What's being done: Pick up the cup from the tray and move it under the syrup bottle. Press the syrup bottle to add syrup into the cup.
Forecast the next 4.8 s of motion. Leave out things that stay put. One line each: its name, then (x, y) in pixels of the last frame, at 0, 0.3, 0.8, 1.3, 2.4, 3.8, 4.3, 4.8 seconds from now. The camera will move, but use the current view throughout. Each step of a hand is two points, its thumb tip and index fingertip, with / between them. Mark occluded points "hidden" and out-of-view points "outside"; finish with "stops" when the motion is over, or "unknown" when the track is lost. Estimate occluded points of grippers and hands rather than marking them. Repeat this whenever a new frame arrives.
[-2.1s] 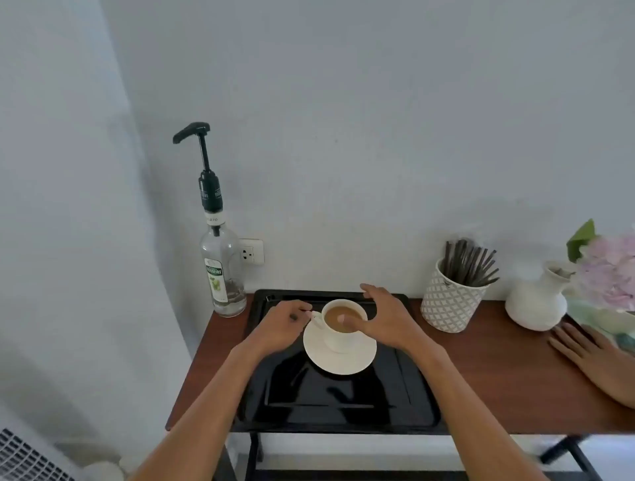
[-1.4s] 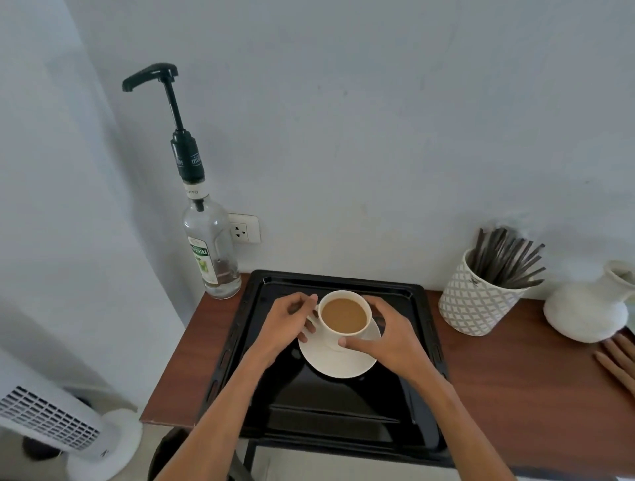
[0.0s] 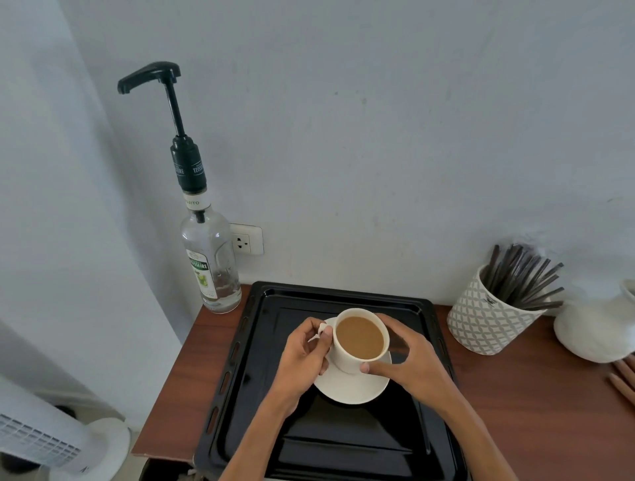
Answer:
white coffee cup: (358, 342) (357, 341) (329, 320) (263, 297) (155, 217) (131, 148) stops
dark green syrup pump head: (154, 72) (154, 72) (154, 72) (154, 72) (154, 72) (150, 89) (148, 91) (151, 98)
left hand: (331, 326)/(333, 337) (328, 323)/(335, 335) (292, 308)/(303, 318) (218, 284)/(235, 288) (84, 198)/(113, 217) (47, 117)/(88, 149) (44, 118)/(85, 142) (48, 119)/(88, 150)
right hand: (356, 367)/(363, 316) (356, 365)/(362, 315) (328, 345)/(334, 293) (265, 322)/(270, 273) (197, 71)/(193, 51) (152, 68)/(125, 97) (153, 75)/(132, 106) (156, 81)/(153, 113)

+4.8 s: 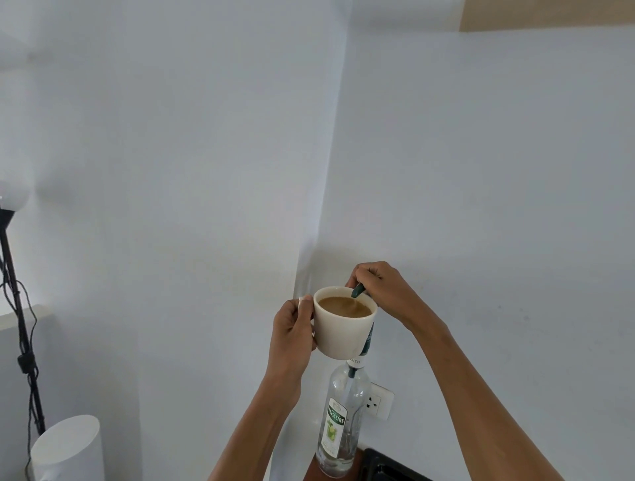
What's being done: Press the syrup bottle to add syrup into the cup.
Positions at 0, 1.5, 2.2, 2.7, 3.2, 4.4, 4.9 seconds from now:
white coffee cup: (343, 323) (344, 321) (343, 319) (343, 318) (343, 320) (343, 320) (348, 345)
dark green syrup pump head: (360, 288) (362, 283) (362, 285) (363, 284) (363, 281) (365, 282) (373, 276)
left hand: (306, 296)/(317, 317) (306, 294)/(316, 316) (307, 292)/(316, 312) (306, 291)/(317, 311) (307, 294)/(317, 313) (306, 291)/(316, 311) (309, 313)/(320, 339)
right hand: (362, 275)/(353, 293) (364, 270)/(367, 285) (363, 271)/(367, 284) (364, 270)/(364, 285) (364, 270)/(362, 284) (368, 267)/(358, 281) (410, 285)/(402, 284)

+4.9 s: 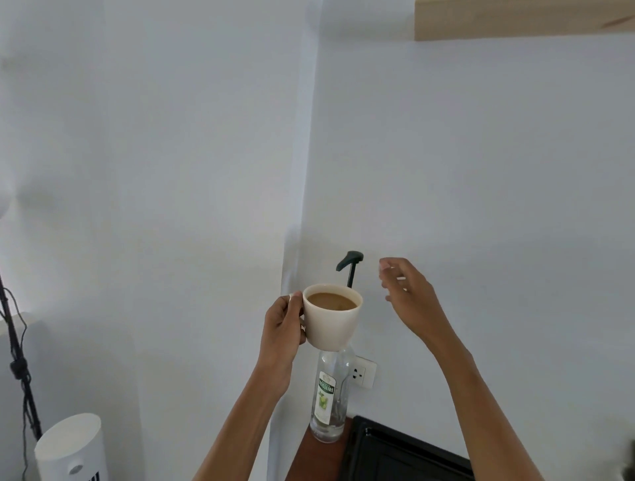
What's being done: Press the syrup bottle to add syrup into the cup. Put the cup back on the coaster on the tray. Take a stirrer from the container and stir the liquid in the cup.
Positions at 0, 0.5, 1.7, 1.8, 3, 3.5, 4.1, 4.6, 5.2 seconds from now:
white coffee cup: (331, 317) (381, 385) outside stops
left hand: (296, 292)/(307, 313) (342, 354)/(355, 370) outside outside outside stops
right hand: (383, 262)/(376, 262) (403, 405)/(402, 364) outside outside outside outside outside outside outside

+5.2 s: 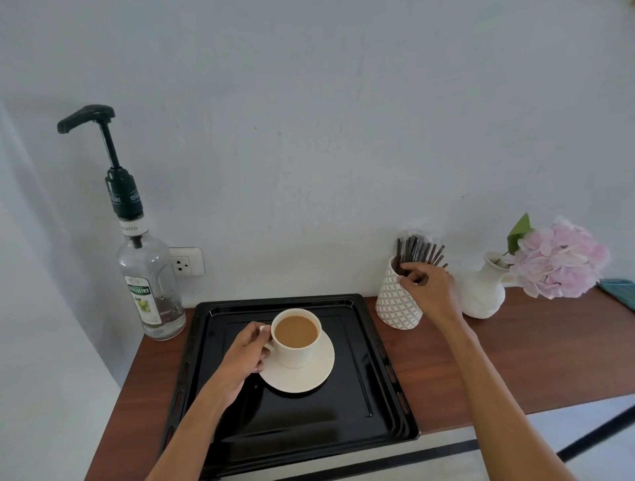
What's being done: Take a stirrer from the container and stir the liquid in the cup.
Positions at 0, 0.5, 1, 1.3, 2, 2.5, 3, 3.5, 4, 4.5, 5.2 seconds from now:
brown stirrer: hidden hidden hidden (414, 238) (317, 309) (300, 309) (306, 307) (306, 307) (311, 306) (317, 308) (310, 315)
right hand: (401, 279)/(401, 267) (397, 263)/(395, 261) (397, 256)/(398, 257) (412, 226)/(409, 231) (325, 276)/(317, 287) (300, 286)/(302, 313) (309, 282)/(309, 307) (311, 283)/(309, 307) (316, 283)/(316, 306) (321, 284)/(323, 306) (314, 292)/(314, 317)

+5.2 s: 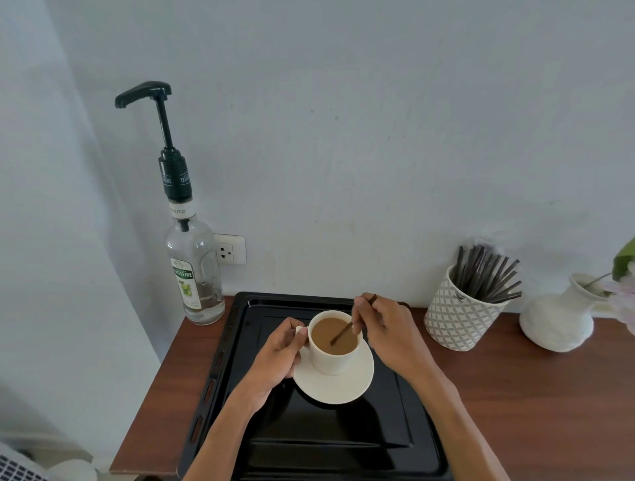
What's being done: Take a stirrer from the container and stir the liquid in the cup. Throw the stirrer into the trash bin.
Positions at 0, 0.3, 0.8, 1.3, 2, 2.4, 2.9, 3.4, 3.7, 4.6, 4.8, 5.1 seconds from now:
brown stirrer: (352, 322) (366, 327) (351, 323) (358, 315) (366, 318) (361, 327) (199, 393) (57, 469) outside outside outside hidden
left hand: (306, 329)/(309, 342) (305, 328)/(308, 342) (306, 329)/(310, 342) (305, 330)/(310, 340) (298, 328)/(295, 327) (233, 355)/(231, 349) (43, 424)/(29, 379) (44, 433)/(38, 387) (110, 415)/(102, 376) (140, 404)/(112, 373) stops
right hand: (359, 298)/(356, 325) (372, 295)/(372, 325) (360, 297)/(357, 325) (366, 289)/(364, 314) (390, 292)/(375, 317) (405, 308)/(379, 326) (227, 375)/(199, 395) (86, 456)/(56, 473) (133, 477)/outside outside stops

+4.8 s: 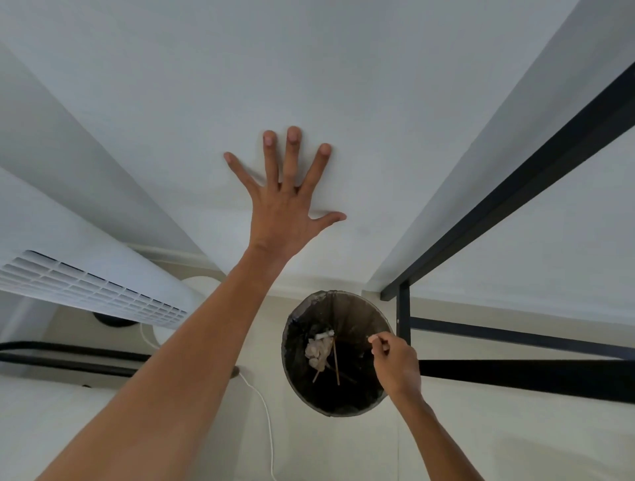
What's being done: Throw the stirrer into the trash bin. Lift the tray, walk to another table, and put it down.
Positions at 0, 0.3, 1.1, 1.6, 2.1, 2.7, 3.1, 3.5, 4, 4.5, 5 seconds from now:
left hand: (349, 212)/(318, 136) (342, 209)/(314, 133) (252, 416)/(195, 220) unknown
right hand: (374, 337)/(370, 339) (371, 338)/(367, 337) (443, 350)/(469, 269) unknown

